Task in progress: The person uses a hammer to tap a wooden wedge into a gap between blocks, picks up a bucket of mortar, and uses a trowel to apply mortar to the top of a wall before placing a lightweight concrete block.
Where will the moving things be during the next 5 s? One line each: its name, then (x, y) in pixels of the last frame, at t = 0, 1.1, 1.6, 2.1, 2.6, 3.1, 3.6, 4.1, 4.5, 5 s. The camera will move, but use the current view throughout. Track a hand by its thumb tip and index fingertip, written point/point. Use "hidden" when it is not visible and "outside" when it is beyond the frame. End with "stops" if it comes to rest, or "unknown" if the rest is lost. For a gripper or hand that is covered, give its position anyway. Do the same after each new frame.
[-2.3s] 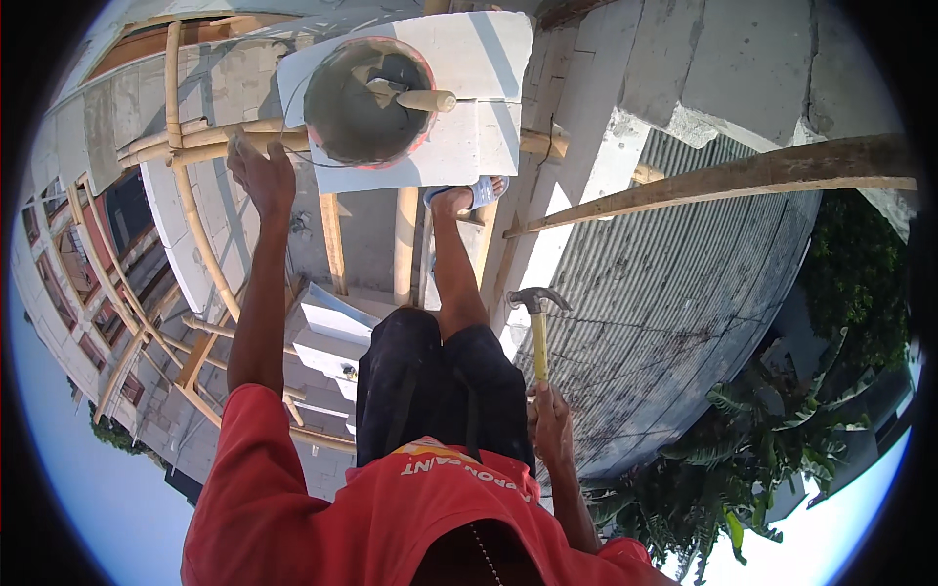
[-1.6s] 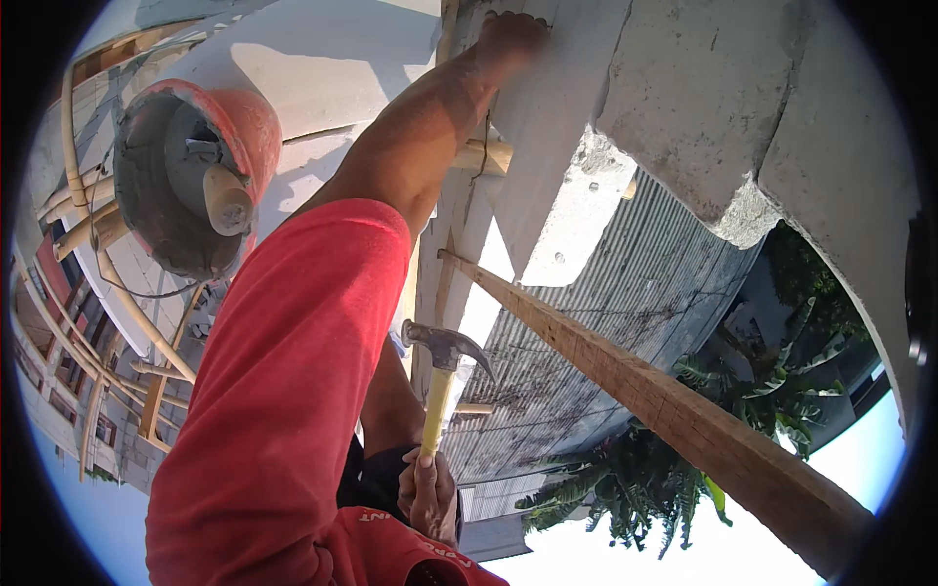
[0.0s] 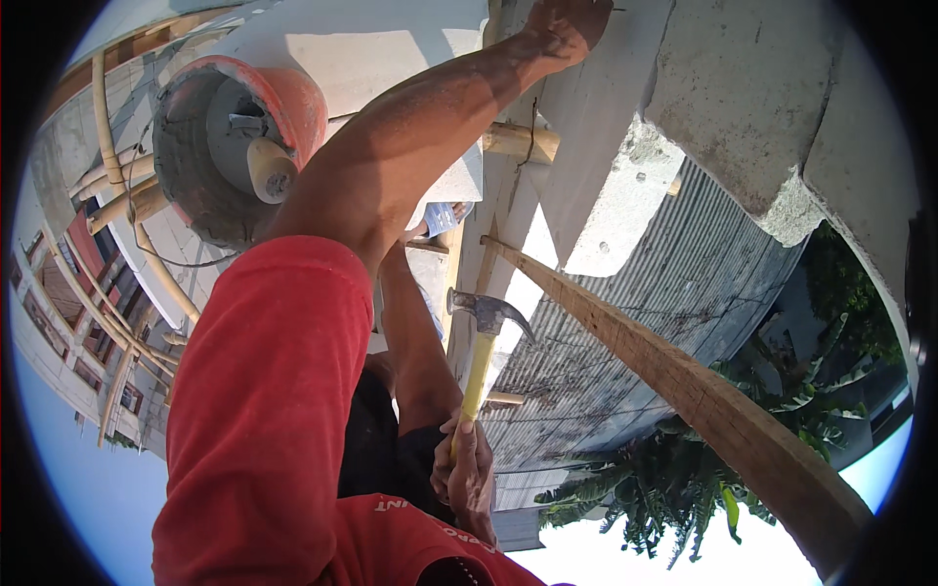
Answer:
claw hammer with yellow handle: (482, 352) (464, 330) (499, 75) (517, 39) (539, 41) (560, 41) (560, 46) (520, 35) (556, 46) (511, 53)
small metal nail: (617, 9) (651, 4) hidden hidden hidden hidden hidden hidden hidden hidden
left hand: (592, 21)/(590, 7) (617, 2)/outside outside outside (642, 0)/outside (645, 6)/outside (635, 8)/outside (639, 6)/outside (653, 7)/outside (660, 5)/outside
right hand: (476, 423)/(445, 433) (467, 406)/(444, 402) (486, 163)/(504, 153) (518, 114)/(543, 101) (516, 115)/(540, 103) (524, 109)/(546, 91) (518, 115)/(544, 98) (520, 110)/(543, 93) (542, 116)/(565, 102) (512, 120)/(539, 102)

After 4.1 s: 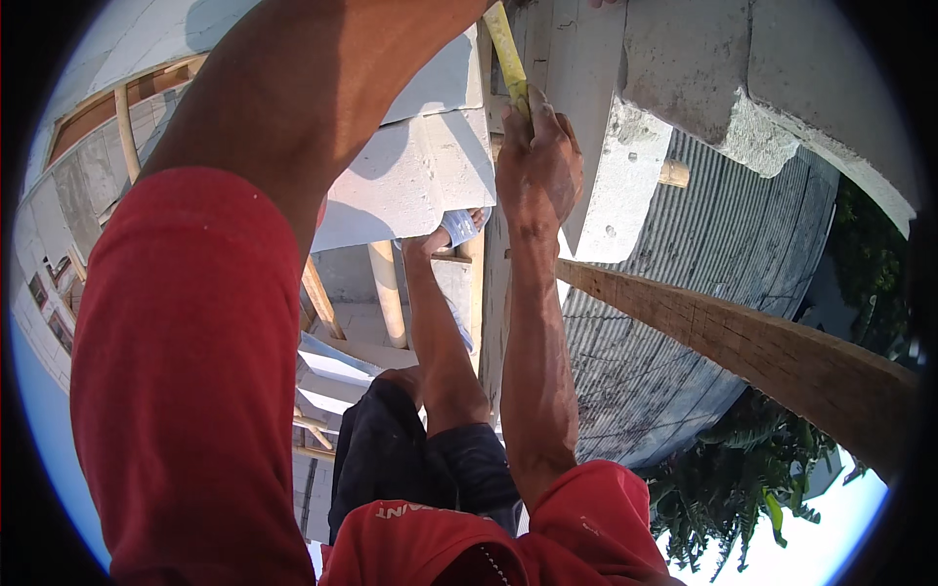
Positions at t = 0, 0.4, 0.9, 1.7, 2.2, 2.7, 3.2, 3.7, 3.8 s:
claw hammer with yellow handle: (506, 47) (538, 51) (501, 63) (426, 72) (412, 90) stops
left hand: (604, 4)/outside (618, 3)/outside outside outside (317, 370)/(343, 346) (394, 495)/(360, 456) (385, 490)/(355, 457) stops
right hand: (515, 111)/(534, 95) (535, 114)/(555, 100) (509, 121)/(532, 104) (440, 140)/(459, 118) (434, 216)/(457, 191) (522, 409)/(532, 398) (507, 420)/(512, 410) (482, 455)/(482, 447) (484, 455)/(484, 447)

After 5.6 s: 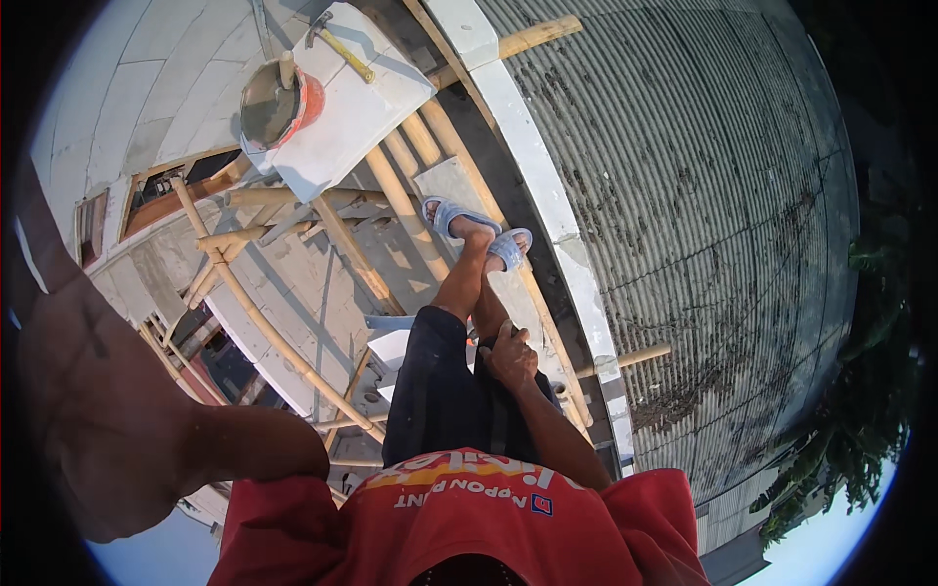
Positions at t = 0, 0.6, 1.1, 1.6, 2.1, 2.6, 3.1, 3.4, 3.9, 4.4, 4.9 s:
red mortar bucket: (280, 105) (280, 105) (280, 105) (280, 105) (280, 105) (280, 105) (285, 106) (280, 104) (309, 133) (314, 131) (316, 126)
trowel with wooden handle: (286, 78) (286, 78) (286, 78) (286, 78) (286, 78) (286, 78) (290, 107) (292, 105) (328, 128) (326, 138) (339, 131)
left hand: (57, 270)/(103, 127) (452, 370)/(411, 338) (453, 368)/(416, 336) (415, 345)/(393, 331) (371, 307)/(365, 302) (289, 177)/(308, 188) (301, 133)/(307, 130) (290, 132)/(299, 131) (304, 170)/(311, 166) (294, 161)/(299, 159) (294, 147)/(300, 150)
right hand: (488, 350)/(516, 324) (496, 353)/(523, 328) (495, 354)/(522, 328) (499, 346)/(526, 321) (505, 304)/(537, 283) (300, 91)/(297, 63) (299, 123)/(307, 111) (304, 126)/(312, 105) (354, 159)/(357, 140) (335, 163)/(352, 150) (335, 155)/(355, 146)

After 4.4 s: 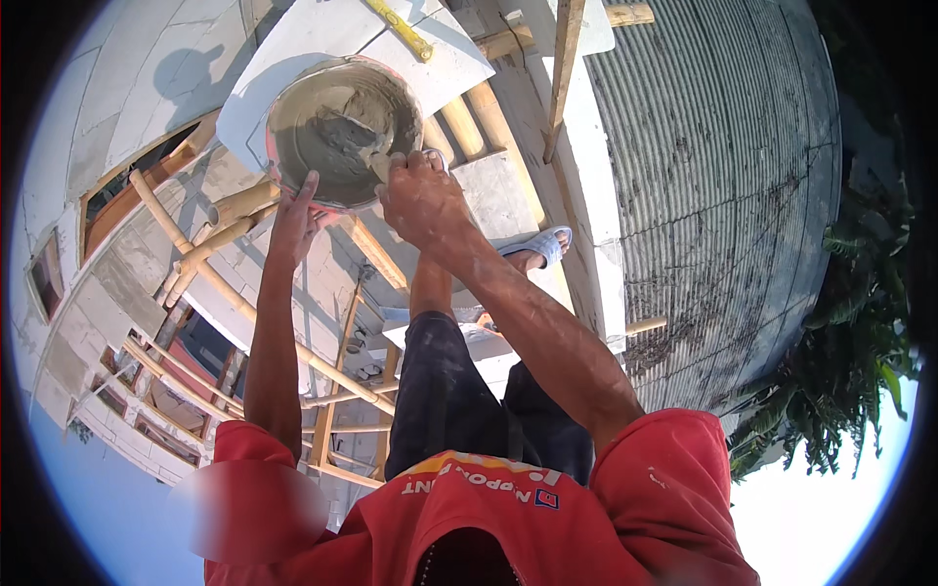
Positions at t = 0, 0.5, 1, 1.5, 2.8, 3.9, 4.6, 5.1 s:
red mortar bucket: (343, 133) (347, 127) (349, 126) (347, 128) (340, 127) (345, 127) (402, 138) (539, 182)
trowel with wooden handle: (361, 144) (383, 135) (369, 135) (374, 151) (617, 115) (589, 142) (672, 212) (551, 193)
left hand: (311, 177)/(310, 165) (312, 158)/(311, 152) (317, 154)/(309, 145) (314, 155)/(310, 150) (292, 153)/(284, 153) (296, 147)/(293, 156) (352, 179)/(342, 167) (488, 209)/(455, 177)
right hand: (387, 189)/(406, 165) (390, 180)/(413, 162) (389, 188)/(411, 169) (402, 206)/(419, 182) (630, 170)/(622, 160) (578, 153)/(588, 146) (652, 278)/(649, 263) (552, 265)/(562, 251)

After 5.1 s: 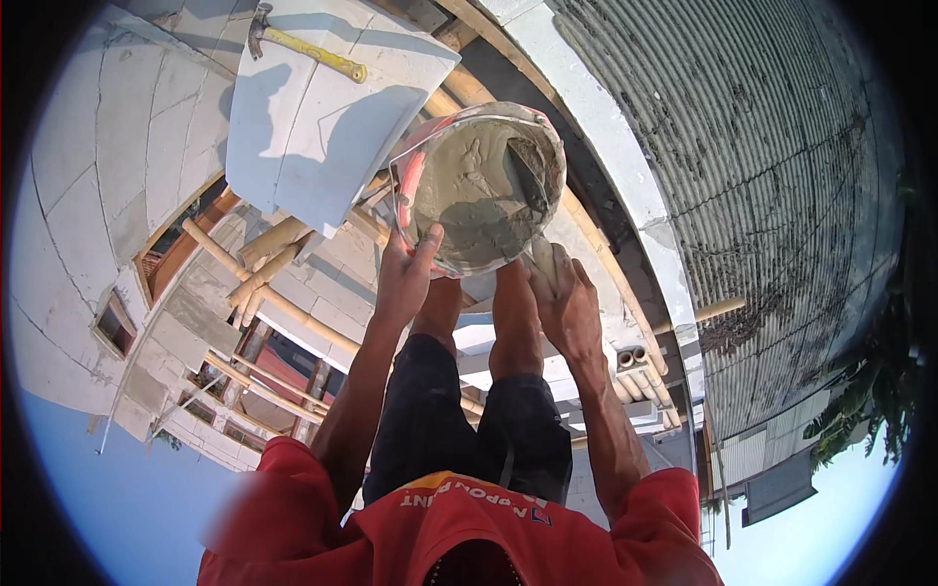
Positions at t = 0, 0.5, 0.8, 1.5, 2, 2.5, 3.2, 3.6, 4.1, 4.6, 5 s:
red mortar bucket: (478, 189) (483, 173) (475, 182) (461, 196) (468, 189) (472, 182) (463, 204) (466, 212) (464, 202) (490, 196) (491, 185)
trowel with wooden handle: (531, 188) (633, 213) (644, 143) (663, 215) (549, 208) (550, 203) (570, 65) (580, 94) (613, 132) (542, 195) (570, 213)
left hand: (438, 229)/(411, 197) (431, 222)/(433, 196) (433, 221)/(416, 197) (424, 236)/(412, 216) (435, 233)/(406, 202) (437, 227)/(423, 207) (433, 248)/(422, 225) (440, 252)/(422, 224) (438, 245)/(410, 215) (454, 241)/(417, 203) (455, 229)/(436, 205)
right hand: (541, 276)/(560, 254) (632, 310)/(606, 291) (638, 198)/(650, 185) (653, 224)/(665, 222) (585, 308)/(595, 274) (601, 290)/(579, 283) (598, 123)/(600, 101) (611, 166)/(603, 149) (641, 211)/(641, 185) (568, 249)/(574, 217) (627, 282)/(607, 273)

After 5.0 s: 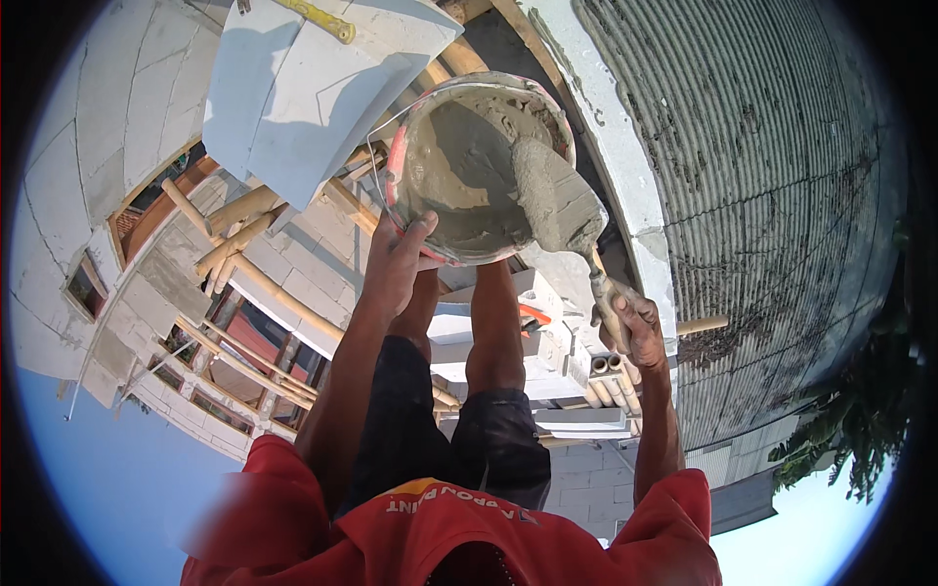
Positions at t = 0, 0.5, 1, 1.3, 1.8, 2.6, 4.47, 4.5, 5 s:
red mortar bucket: (479, 170) (469, 176) (460, 192) (471, 190) (480, 199) (484, 190) (491, 195) (495, 194) (481, 194)
trowel with wooden handle: (564, 212) (628, 136) (622, 171) (633, 194) (619, 252) (650, 216) (558, 213) (563, 217) (672, 111)
left hand: (431, 215)/(415, 186) (424, 217)/(412, 193) (422, 233)/(404, 201) (429, 227)/(405, 188) (431, 241)/(410, 194) (436, 240)/(415, 198) (432, 255)/(413, 191) (432, 251)/(413, 191) (425, 248)/(398, 197)
right hand: (619, 297)/(596, 283) (656, 205)/(650, 194) (641, 231)/(642, 220) (645, 252)/(649, 240) (651, 326)/(649, 308) (664, 314)/(646, 295) (601, 283)/(615, 254) (600, 285)/(615, 256) (711, 181)/(720, 150)

